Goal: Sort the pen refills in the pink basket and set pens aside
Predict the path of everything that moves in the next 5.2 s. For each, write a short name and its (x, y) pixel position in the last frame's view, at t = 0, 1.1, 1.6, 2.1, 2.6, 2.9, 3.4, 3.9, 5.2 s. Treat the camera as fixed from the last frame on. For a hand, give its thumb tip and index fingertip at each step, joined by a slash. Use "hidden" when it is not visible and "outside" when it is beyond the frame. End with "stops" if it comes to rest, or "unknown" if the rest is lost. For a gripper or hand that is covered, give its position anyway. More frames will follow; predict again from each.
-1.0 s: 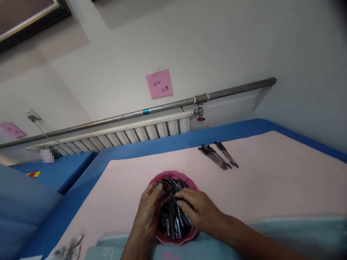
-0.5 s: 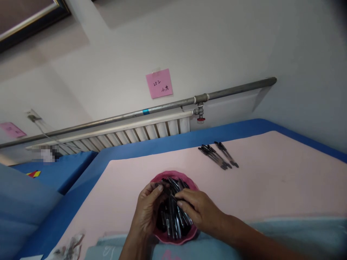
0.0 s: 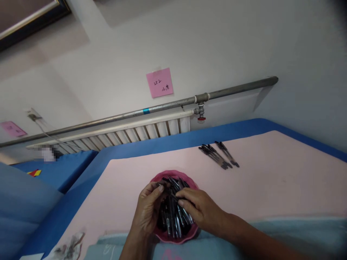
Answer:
black gel pen with clear barrel: (165, 191) (156, 184) (160, 186) (161, 187) (161, 187) (161, 186) (161, 186) (156, 185) (155, 186)
left hand: (165, 186)/(162, 185) (154, 179)/(155, 172) (158, 180)/(159, 175) (159, 180)/(160, 176) (160, 181)/(161, 178) (162, 182)/(162, 179) (166, 187)/(168, 182) (160, 184)/(161, 179) (161, 186)/(160, 180)
right hand: (180, 200)/(175, 201) (198, 191)/(192, 193) (193, 193)/(181, 184) (190, 187)/(181, 184) (185, 185)/(182, 185) (184, 180)/(181, 181) (179, 187)/(170, 187) (176, 185)/(172, 181) (177, 195)/(173, 195)

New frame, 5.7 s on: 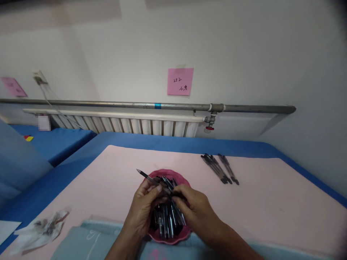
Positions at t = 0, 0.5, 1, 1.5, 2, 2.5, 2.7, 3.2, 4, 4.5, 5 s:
black gel pen with clear barrel: (155, 183) (155, 185) (155, 184) (157, 185) (158, 187) (159, 186) (157, 186) (154, 184) (141, 181) (152, 181) (179, 198)
left hand: (163, 185)/(161, 179) (164, 186)/(163, 181) (164, 186)/(163, 182) (166, 188)/(165, 182) (166, 190)/(164, 183) (166, 191)/(165, 182) (166, 190)/(167, 182) (161, 186)/(162, 182) (149, 182)/(150, 181) (158, 187)/(160, 184) (176, 204)/(174, 210)
right hand: (176, 196)/(172, 198) (175, 197)/(172, 193) (177, 195)/(170, 190) (176, 196)/(172, 194) (176, 199)/(171, 196) (176, 204)/(171, 200) (176, 203)/(173, 200) (178, 192)/(175, 192) (177, 220)/(169, 213) (177, 209)/(168, 200) (194, 171)/(193, 169)

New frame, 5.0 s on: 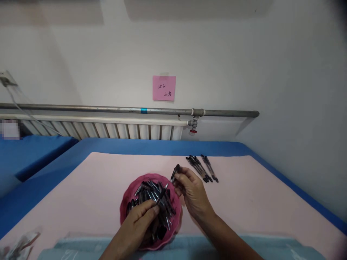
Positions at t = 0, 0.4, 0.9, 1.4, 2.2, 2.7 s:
black gel pen with clear barrel: (159, 201) (158, 201) (158, 199) (147, 186) (210, 167) (205, 169)
black pen cap: (175, 173) (175, 173) (165, 183) (146, 172) (204, 160) (200, 161)
right hand: (175, 173)/(174, 171) (175, 174)/(175, 172) (164, 185)/(166, 185) (149, 214)/(144, 208) (209, 169)/(206, 172) (162, 205)/(166, 204)

